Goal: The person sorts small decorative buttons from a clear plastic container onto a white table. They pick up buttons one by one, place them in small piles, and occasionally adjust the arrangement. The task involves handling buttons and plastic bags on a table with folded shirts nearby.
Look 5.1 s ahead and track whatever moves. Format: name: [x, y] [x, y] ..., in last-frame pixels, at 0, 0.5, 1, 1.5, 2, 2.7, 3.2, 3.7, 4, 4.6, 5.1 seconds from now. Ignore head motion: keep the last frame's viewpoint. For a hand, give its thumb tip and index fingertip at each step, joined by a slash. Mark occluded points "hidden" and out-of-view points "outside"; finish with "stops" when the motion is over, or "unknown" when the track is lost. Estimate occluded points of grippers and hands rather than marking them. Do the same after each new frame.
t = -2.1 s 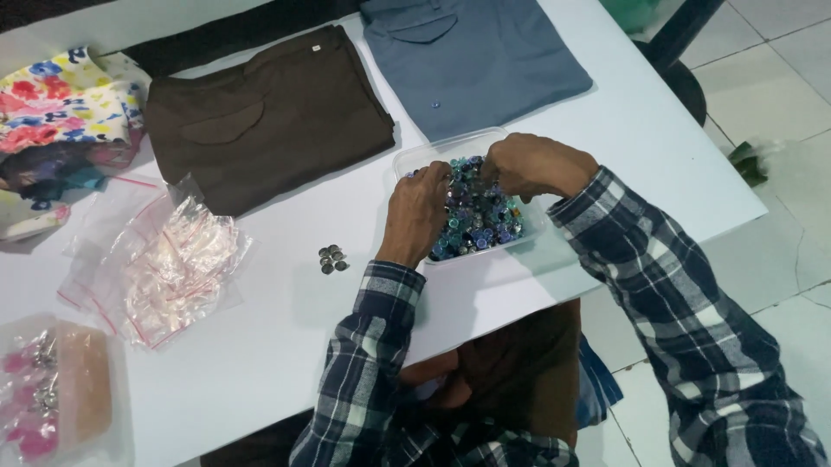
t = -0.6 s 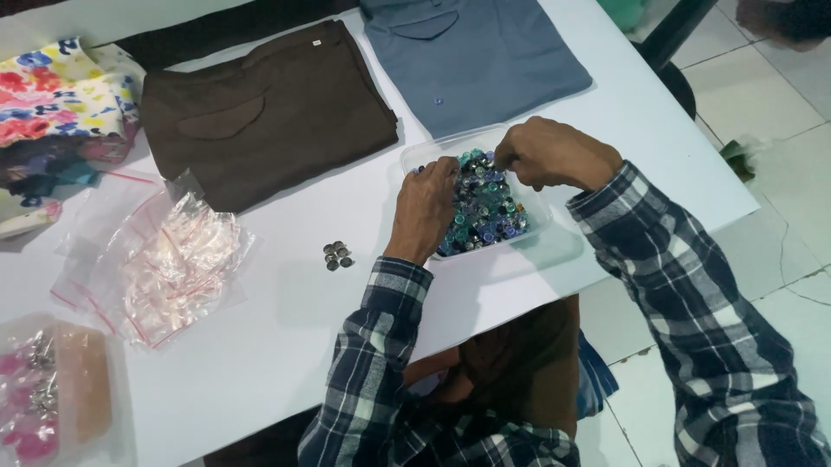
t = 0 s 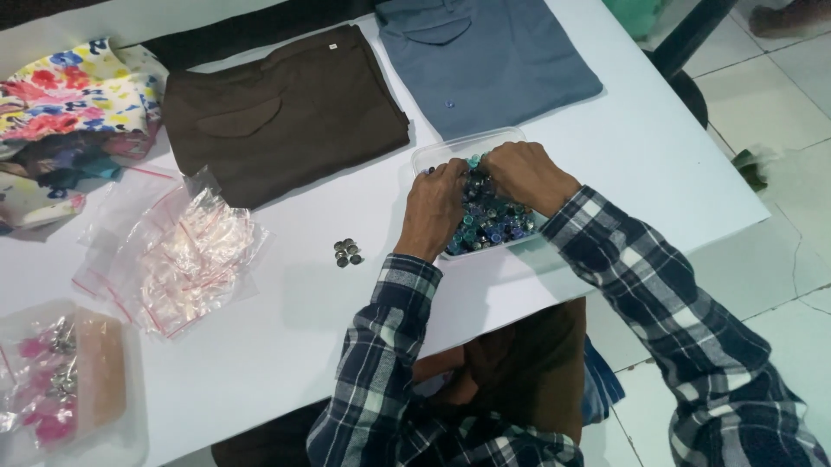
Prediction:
round dark metallic button: hidden [487, 169] [476, 172] [360, 279] [354, 278] [359, 272] stops
left hand: [459, 182]/[467, 171] [462, 182]/[469, 170] [458, 178]/[466, 175] [345, 289]/[346, 284] [342, 284]/[343, 277] [346, 280]/[339, 269] stops
right hand: [503, 178]/[502, 176] [494, 171]/[481, 160] [476, 169]/[465, 160] [371, 279]/[361, 276] [360, 279]/[357, 275] [363, 275]/[363, 264] [362, 274]/[363, 266] [362, 279]/[369, 269] [362, 275]/[367, 267] stops

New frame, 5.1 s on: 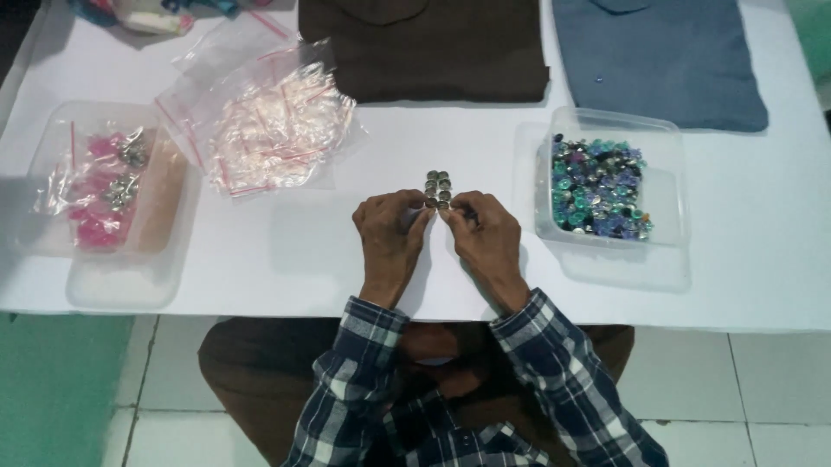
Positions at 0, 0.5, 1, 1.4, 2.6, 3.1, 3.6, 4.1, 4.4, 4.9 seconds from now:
round dark metallic button: hidden hidden hidden hidden hidden hidden hidden [628, 179] [625, 166] [561, 183]
left hand: [430, 212]/[426, 200] [539, 214]/[545, 210] [574, 186]/[579, 191] [577, 185]/[592, 181] [571, 188]/[594, 171] [570, 196]/[594, 173] [567, 198]/[591, 173] [606, 188]/[615, 162] [620, 176]/[623, 158] [622, 165]/[635, 147]
right hand: [445, 211]/[452, 203] [641, 203]/[636, 192] [649, 182]/[632, 171] [665, 171]/[650, 164] [656, 180]/[646, 169] [653, 170]/[635, 161] [656, 189]/[632, 191] [632, 181]/[624, 171] [624, 178]/[616, 165] [636, 170]/[622, 154]

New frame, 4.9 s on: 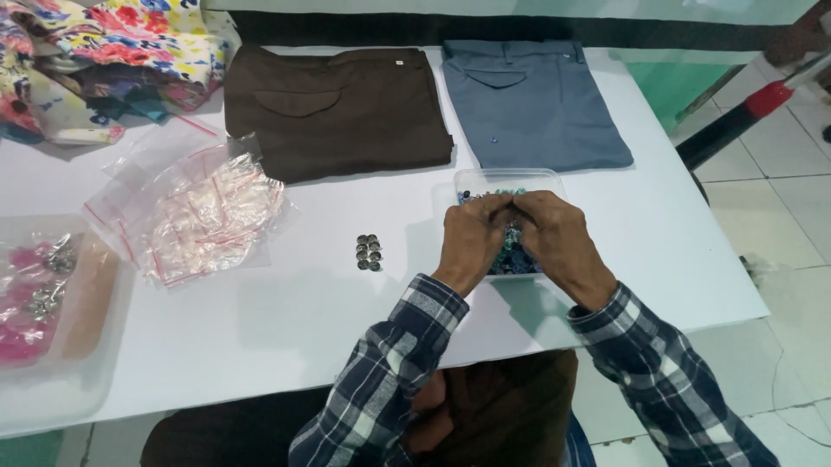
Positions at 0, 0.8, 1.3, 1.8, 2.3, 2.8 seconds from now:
round dark metallic button: [466, 232] [376, 271] [364, 280] [364, 275] stops
left hand: [509, 211]/[517, 196] [346, 280]/[347, 268] [351, 277]/[359, 272] [348, 274]/[356, 266] [351, 275]/[354, 268] [353, 283]/[352, 272]
right hand: [522, 214]/[509, 201] [385, 274]/[375, 269] [368, 283]/[363, 274] [367, 277]/[367, 268] [363, 274]/[371, 262] [367, 273]/[375, 264]

